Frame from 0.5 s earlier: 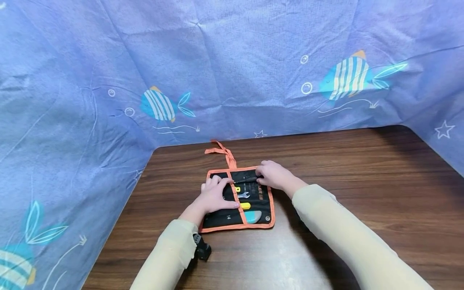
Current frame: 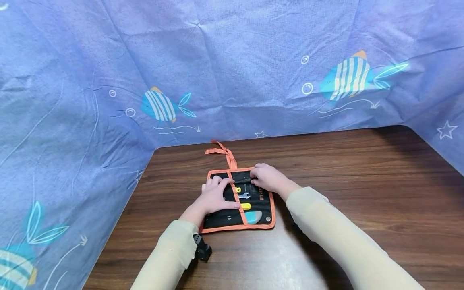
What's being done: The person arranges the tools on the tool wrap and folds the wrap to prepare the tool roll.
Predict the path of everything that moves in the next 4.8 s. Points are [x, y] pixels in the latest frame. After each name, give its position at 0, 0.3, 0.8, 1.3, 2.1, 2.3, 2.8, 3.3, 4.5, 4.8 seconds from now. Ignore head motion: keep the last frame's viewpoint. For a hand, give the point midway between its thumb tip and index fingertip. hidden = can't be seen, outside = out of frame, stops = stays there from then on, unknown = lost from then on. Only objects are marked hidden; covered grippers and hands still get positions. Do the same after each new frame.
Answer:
right hand: [251, 182] [246, 183] [244, 183] [243, 183] [238, 184] [237, 184] [236, 184] [237, 185] [241, 186] [245, 185]

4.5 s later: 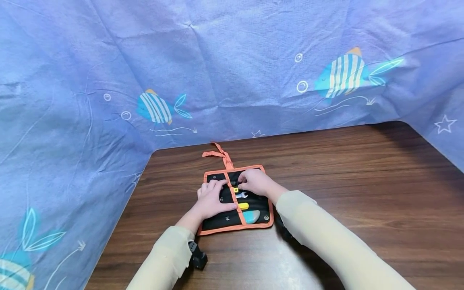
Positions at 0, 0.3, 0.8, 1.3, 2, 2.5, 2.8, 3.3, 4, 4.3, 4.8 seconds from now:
black tool wrap with orange trim: [236, 200] [236, 200] [236, 200] [236, 200] [236, 200] [236, 200] [236, 200] [236, 200] [236, 195] [235, 192] [235, 190]
left hand: [233, 193] [233, 193] [233, 192] [231, 194] [227, 204] [225, 221] [226, 224] [226, 227] [223, 215] [223, 208] [223, 202]
right hand: [238, 186] [243, 186] [253, 186] [257, 190] [260, 201] [259, 211] [259, 214] [259, 215] [255, 208] [251, 208] [251, 207]

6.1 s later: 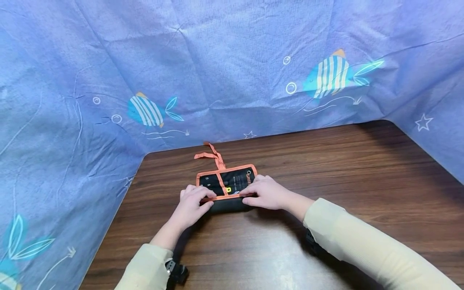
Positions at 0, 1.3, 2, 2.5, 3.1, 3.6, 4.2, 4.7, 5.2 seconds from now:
right hand: [241, 200] [243, 198] [243, 195] [242, 190] [241, 196] [240, 194] [238, 192] [240, 192] [247, 190]

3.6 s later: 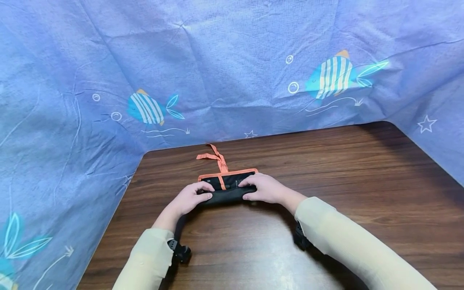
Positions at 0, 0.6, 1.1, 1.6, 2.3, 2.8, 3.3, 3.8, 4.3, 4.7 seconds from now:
left hand: [212, 194] [214, 195] [212, 197] [213, 194] [212, 191] [212, 188] [211, 184] [215, 188] [216, 189] [216, 185]

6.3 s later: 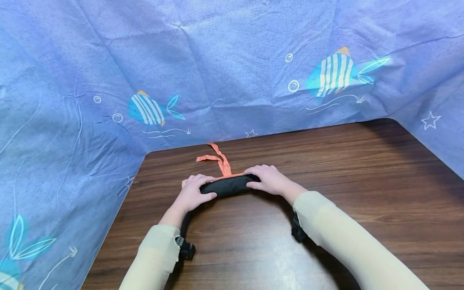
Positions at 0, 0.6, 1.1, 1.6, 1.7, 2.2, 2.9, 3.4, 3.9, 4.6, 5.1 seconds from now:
left hand: [216, 187] [214, 190] [212, 190] [209, 188] [208, 187] [206, 186] [205, 182] [204, 181] [204, 178] [207, 183] [204, 182]
right hand: [245, 180] [251, 184] [254, 182] [257, 182] [258, 180] [259, 177] [259, 175] [260, 173] [257, 175] [258, 173] [259, 172]

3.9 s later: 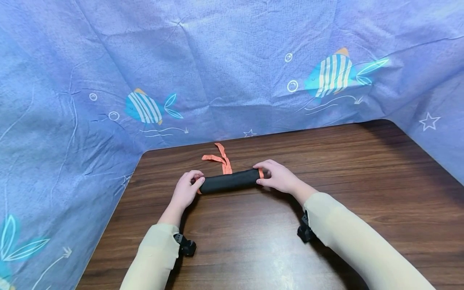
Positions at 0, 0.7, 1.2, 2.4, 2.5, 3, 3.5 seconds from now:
black tool wrap with orange trim: [231, 181] [229, 178] [229, 177] [229, 175] stops

